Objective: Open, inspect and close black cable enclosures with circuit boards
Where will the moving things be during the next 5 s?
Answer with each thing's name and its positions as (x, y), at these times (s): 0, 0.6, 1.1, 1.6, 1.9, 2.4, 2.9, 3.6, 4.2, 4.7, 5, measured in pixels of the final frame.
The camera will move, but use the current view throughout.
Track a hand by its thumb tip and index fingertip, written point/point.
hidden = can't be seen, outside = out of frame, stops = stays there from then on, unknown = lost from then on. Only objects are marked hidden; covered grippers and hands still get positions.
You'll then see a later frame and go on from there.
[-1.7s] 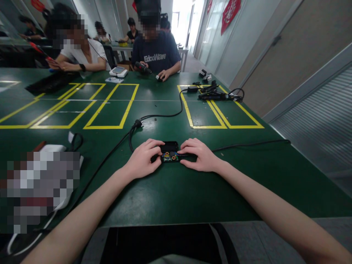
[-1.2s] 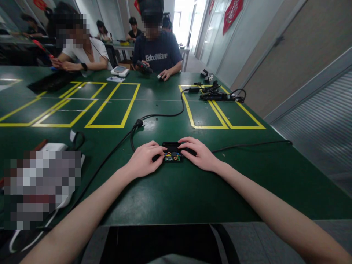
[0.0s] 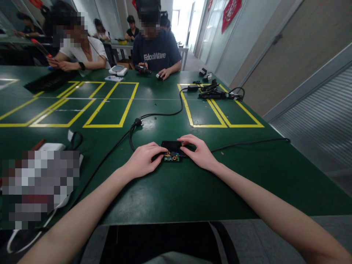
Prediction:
black cable enclosure with circuit board: (172, 155) (171, 155) (172, 156) (172, 156) (170, 156) (170, 157) (175, 155) (172, 159) stops
left hand: (161, 156)/(168, 152) (162, 156)/(169, 155) (163, 157)/(168, 156) (161, 155)/(156, 156) (163, 166)/(165, 155) (165, 163)/(165, 156) (166, 158)/(171, 151) (171, 164)/(165, 162) (171, 166)/(170, 158) (171, 167)/(172, 160) (174, 166)/(164, 165)
right hand: (181, 147)/(176, 143) (179, 146)/(177, 144) (180, 148)/(178, 145) (182, 150)/(179, 147) (178, 158)/(177, 158) (178, 158)/(174, 156) (178, 158)/(171, 151) (172, 164)/(174, 158) (171, 168)/(176, 160) (172, 169)/(176, 162) (175, 167)/(170, 157)

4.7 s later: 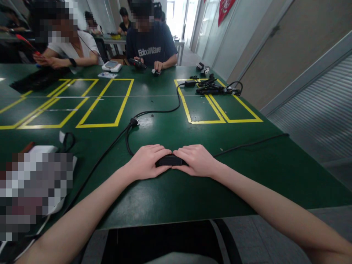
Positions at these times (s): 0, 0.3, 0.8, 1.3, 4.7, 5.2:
black cable enclosure with circuit board: hidden hidden hidden hidden (245, 124) (225, 128)
left hand: (170, 165)/(170, 158) (173, 164)/(163, 164) (172, 168)/(163, 160) (173, 162)/(161, 164) (173, 164)/(174, 166) (173, 164)/(174, 167)
right hand: (171, 168)/(175, 160) (174, 165)/(169, 156) (173, 163)/(170, 155) (173, 162)/(171, 158) unknown

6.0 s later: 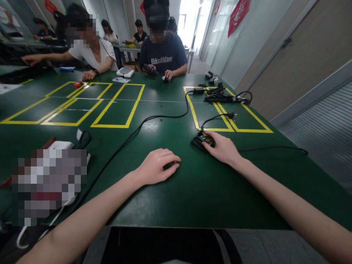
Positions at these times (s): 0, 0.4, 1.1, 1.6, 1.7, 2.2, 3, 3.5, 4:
black cable enclosure with circuit board: (203, 140) (176, 169) (177, 164) (176, 162) (175, 161) (174, 159) stops
left hand: (178, 165)/(180, 164) (179, 180)/(178, 161) (175, 168)/(178, 153) (167, 161)/(169, 159) (166, 159)/(169, 158) (165, 158)/(168, 155) (166, 154)/(165, 155) (162, 159)/(160, 159) (162, 161)/(160, 161)
right hand: (203, 143)/(202, 135) (177, 174)/(169, 165) (178, 170)/(173, 156) (179, 165)/(173, 155) (178, 164)/(173, 155) (174, 162)/(172, 153) (187, 156)/(189, 156) (190, 158)/(191, 159) (188, 160)/(184, 159)

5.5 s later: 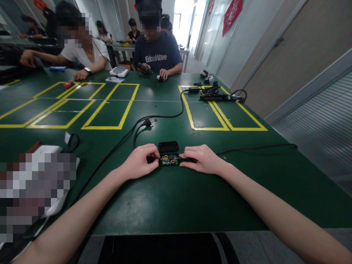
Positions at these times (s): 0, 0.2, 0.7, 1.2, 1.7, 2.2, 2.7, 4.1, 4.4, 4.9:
left hand: (156, 161)/(157, 162) (157, 161)/(158, 162) (158, 160)/(155, 165) (157, 161)/(155, 164) (167, 168)/(165, 150) (165, 168)/(167, 155) (165, 168)/(169, 146) (166, 164)/(168, 158) (164, 165)/(168, 157) (165, 165)/(165, 161)
right hand: (180, 165)/(182, 161) (179, 165)/(183, 161) (179, 165)/(182, 163) (179, 165)/(183, 163) (181, 152)/(178, 149) (179, 153)/(175, 152) (180, 153)/(173, 144) (176, 166)/(170, 155) (175, 165)/(168, 155) (173, 167)/(169, 159)

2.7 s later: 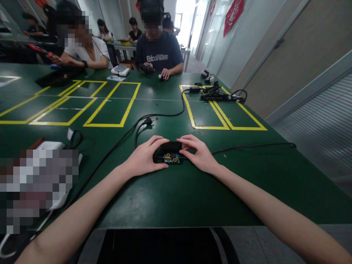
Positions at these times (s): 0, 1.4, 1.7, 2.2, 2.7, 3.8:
left hand: (166, 166)/(170, 143) (167, 161)/(169, 156) (165, 163)/(169, 155) (165, 163)/(166, 159) (172, 165)/(168, 160) (173, 162)/(167, 155)
right hand: (181, 151)/(174, 141) (176, 164)/(171, 153) (175, 163)/(169, 153) (174, 164)/(170, 156) (173, 167)/(174, 158) (176, 163)/(173, 151)

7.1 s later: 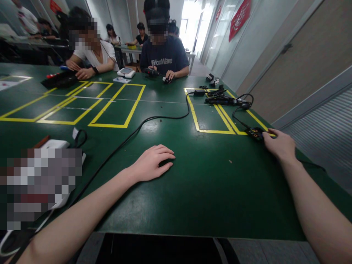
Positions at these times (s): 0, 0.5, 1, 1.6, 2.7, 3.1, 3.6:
left hand: (172, 164)/(176, 161) (172, 164)/(175, 162) (172, 164)/(174, 163) (178, 174)/(179, 160) (174, 168)/(174, 163) (175, 169)/(173, 164) (173, 164)/(171, 160)

